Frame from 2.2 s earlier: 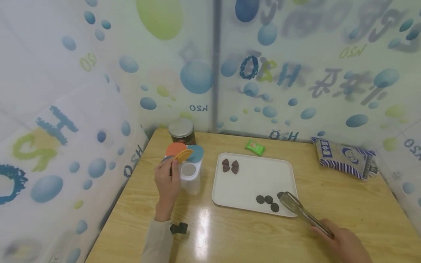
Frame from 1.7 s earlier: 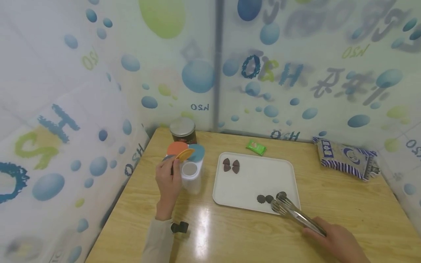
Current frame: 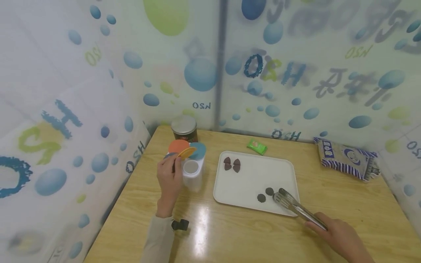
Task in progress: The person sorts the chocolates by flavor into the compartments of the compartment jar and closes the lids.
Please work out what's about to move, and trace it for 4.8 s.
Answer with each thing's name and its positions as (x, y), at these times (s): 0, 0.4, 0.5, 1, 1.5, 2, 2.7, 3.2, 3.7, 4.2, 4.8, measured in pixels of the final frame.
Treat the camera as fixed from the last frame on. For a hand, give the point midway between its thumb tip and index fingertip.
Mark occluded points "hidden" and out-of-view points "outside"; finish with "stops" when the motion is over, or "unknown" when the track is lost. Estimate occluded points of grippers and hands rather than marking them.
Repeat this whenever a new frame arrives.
metal tongs: (299, 209) (298, 202) (293, 198) (262, 180) (224, 168) (216, 167) (227, 173) (251, 188) (277, 202) (282, 205) (282, 201)
round dark chocolate: (277, 197) (275, 188) (268, 184) (237, 168) (200, 161) (192, 163) hidden hidden hidden hidden hidden
right hand: (306, 225) (302, 216) (298, 212) (268, 195) (232, 181) (225, 181) (234, 186) (257, 199) (280, 214) (285, 218) (286, 214)

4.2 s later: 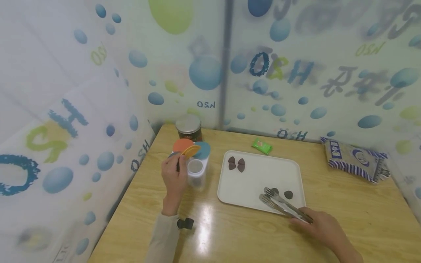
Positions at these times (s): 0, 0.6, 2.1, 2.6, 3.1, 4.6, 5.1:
metal tongs: (287, 206) (287, 202) (222, 169) (221, 168) (232, 169) (297, 193) (306, 204)
round dark chocolate: (266, 197) (266, 191) (198, 163) hidden hidden hidden hidden
right hand: (291, 219) (291, 215) (228, 180) (227, 178) (239, 182) (299, 205) (311, 215)

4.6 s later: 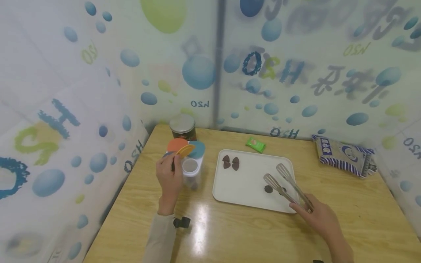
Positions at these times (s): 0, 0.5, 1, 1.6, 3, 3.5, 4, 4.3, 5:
metal tongs: (291, 190) (299, 200) (299, 202) (296, 195) (283, 187) (252, 177) (221, 170) (212, 168) (232, 173)
round dark chocolate: (283, 190) (277, 187) (278, 187) (275, 186) (261, 173) (226, 166) (197, 164) (188, 164) hidden
right hand: (293, 202) (304, 211) (302, 213) (299, 206) (285, 197) (256, 187) (227, 181) (220, 180) (238, 183)

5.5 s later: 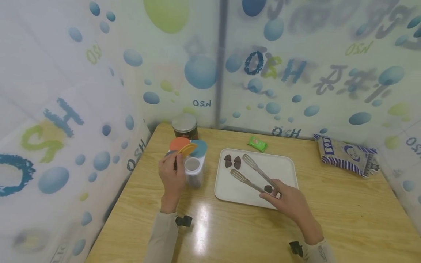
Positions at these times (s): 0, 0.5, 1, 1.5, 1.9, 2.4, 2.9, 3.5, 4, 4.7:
metal tongs: (259, 178) (289, 191) (288, 199) (288, 198) (280, 188) (276, 194) (277, 193) (261, 179) (236, 170) (213, 167)
round dark chocolate: (268, 188) (268, 188) (268, 188) (268, 186) (258, 185) (258, 185) (259, 182) (238, 165) (213, 161) (191, 163)
right hand: (262, 191) (290, 202) (293, 210) (291, 209) (283, 199) (279, 203) (280, 201) (266, 187) (240, 180) (220, 178)

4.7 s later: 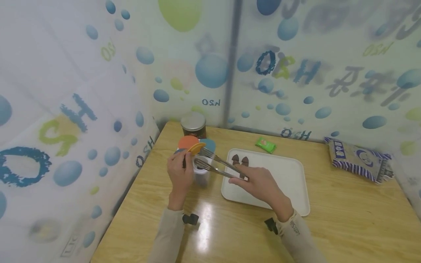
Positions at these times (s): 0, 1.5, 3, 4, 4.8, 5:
metal tongs: (222, 167) (292, 180) (340, 209) (343, 216) stops
right hand: (229, 178) (293, 193) (338, 213) (247, 175) (206, 148) (205, 148)

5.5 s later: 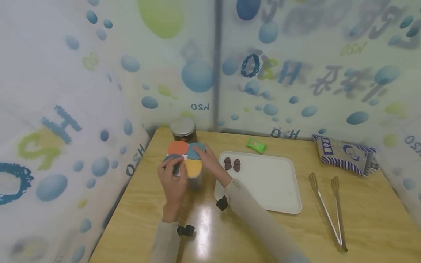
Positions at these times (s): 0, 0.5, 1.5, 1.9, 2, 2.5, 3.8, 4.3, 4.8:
left hand: (180, 163) (167, 152) (173, 158) (172, 157) (172, 158) (188, 165) (181, 154) stops
right hand: (193, 146) (196, 151) (201, 149) (201, 155) (202, 156) (197, 162) (196, 158) (204, 163) (262, 168)

